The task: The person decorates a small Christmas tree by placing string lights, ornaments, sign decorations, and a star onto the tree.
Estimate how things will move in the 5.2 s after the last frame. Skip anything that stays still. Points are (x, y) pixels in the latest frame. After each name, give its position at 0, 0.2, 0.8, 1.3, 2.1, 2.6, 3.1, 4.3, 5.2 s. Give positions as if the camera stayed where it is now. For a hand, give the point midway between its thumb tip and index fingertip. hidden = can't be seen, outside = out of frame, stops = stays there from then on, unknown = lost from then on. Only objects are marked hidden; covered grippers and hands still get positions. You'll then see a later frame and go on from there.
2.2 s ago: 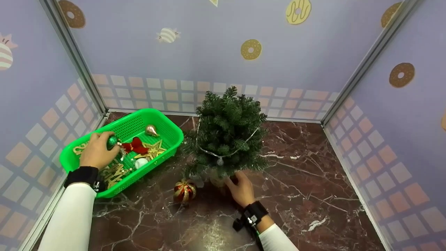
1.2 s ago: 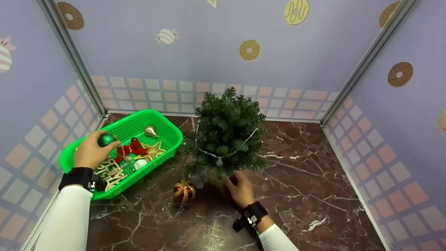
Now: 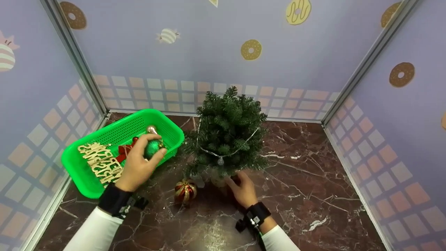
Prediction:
green glitter ball ornament: (152, 149) (167, 162) (196, 178) (207, 184) (209, 185) (209, 193) (210, 193) (209, 195) (205, 191)
left hand: (161, 141) (175, 155) (203, 171) (213, 178) (216, 179) (220, 187) (220, 182) stops
right hand: (226, 175) (230, 173) (239, 178) (220, 182) (220, 183) (226, 179) (224, 176) (227, 174) (223, 176)

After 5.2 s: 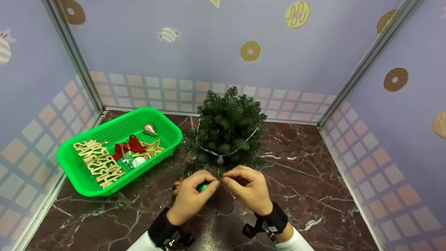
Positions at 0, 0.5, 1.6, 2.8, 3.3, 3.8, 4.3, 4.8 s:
green glitter ball ornament: (204, 190) (205, 190) (220, 184) (220, 188) (216, 186) stops
left hand: (216, 181) (217, 181) (214, 170) (216, 171) (212, 170) (196, 170) (173, 164) (157, 145)
right hand: (222, 175) (221, 177) (223, 172) (224, 173) (231, 172) (249, 172) (241, 172) (229, 172)

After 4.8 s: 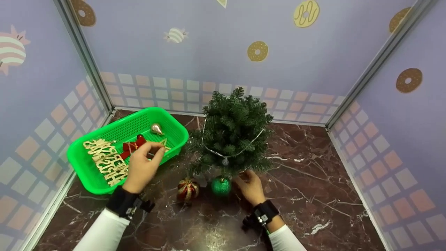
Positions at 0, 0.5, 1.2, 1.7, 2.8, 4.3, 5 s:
rose gold teardrop ornament: (157, 128) (157, 128) (157, 127) (157, 126) hidden (203, 157) (230, 174)
green plastic basket: (128, 150) (128, 150) (128, 150) (128, 150) (136, 155) stops
left hand: (163, 145) (157, 122) (161, 126) (161, 133) (159, 141) (191, 140) (230, 158)
right hand: (234, 173) (233, 176) (232, 176) (233, 177) (233, 176) (275, 157) (242, 164)

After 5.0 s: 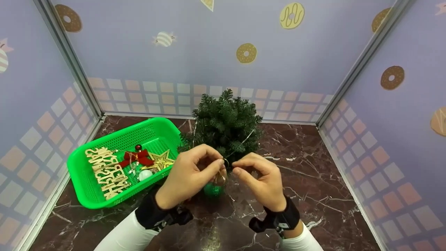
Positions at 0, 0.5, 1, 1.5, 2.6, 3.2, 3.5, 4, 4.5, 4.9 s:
rose gold teardrop ornament: (220, 176) (226, 178) (238, 174) (241, 170) (241, 172) stops
left hand: (220, 160) (226, 161) (234, 153) (234, 148) (234, 150) (226, 156) (212, 156) (170, 148) (140, 146) (145, 163)
right hand: (233, 165) (232, 165) (242, 156) (245, 151) (241, 151) (252, 149) (264, 145) (263, 149) (238, 163) (229, 171)

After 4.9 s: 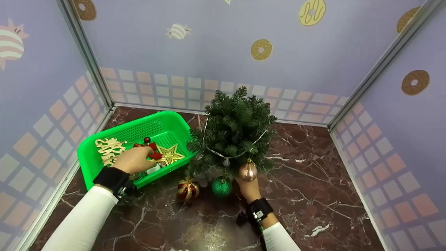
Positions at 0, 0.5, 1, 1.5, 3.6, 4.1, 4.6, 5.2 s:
white ball ornament: (153, 169) (156, 167) (156, 167) (155, 166) hidden hidden hidden (144, 162)
left hand: (154, 157) (156, 163) (156, 163) (157, 163) (138, 157) stops
right hand: (236, 170) (230, 177) (229, 177) (226, 180) (219, 172) unknown

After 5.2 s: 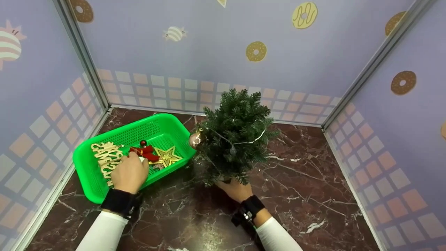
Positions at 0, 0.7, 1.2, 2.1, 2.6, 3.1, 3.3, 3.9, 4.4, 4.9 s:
white ball ornament: (142, 160) (148, 153) (171, 153) (200, 166) (210, 169) (211, 170) (208, 170) (209, 171) (203, 178) (214, 194)
left hand: (137, 156) (145, 150) (169, 148) (193, 160) (203, 162) (204, 165) (202, 164) (202, 165) (198, 172) (210, 184)
right hand: (217, 173) (216, 172) (226, 171) (244, 176) (225, 176) (224, 176) (226, 176) (222, 178) (233, 172) (230, 170)

